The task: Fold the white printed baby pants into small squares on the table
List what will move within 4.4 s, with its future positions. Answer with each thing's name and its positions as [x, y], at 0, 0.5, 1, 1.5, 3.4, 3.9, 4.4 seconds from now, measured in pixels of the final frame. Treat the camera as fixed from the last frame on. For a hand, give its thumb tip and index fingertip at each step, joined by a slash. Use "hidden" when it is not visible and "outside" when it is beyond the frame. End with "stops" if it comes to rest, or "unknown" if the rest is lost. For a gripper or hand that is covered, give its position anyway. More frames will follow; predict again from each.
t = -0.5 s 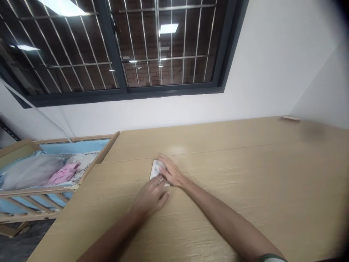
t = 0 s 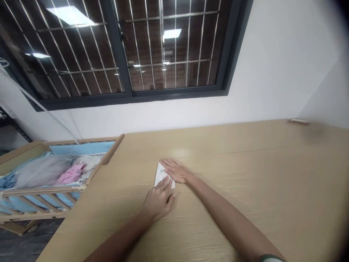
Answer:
white printed baby pants: [164, 175] [165, 175] [165, 175] [161, 182] outside outside outside
left hand: [173, 194]/[173, 181] [161, 179]/[159, 176] [158, 177]/[155, 174] [159, 184]/[156, 181] unknown
right hand: [164, 170]/[159, 162] [171, 161]/[170, 153] [168, 168]/[168, 164] [166, 177]/[164, 174] outside outside [202, 222]/[181, 211]

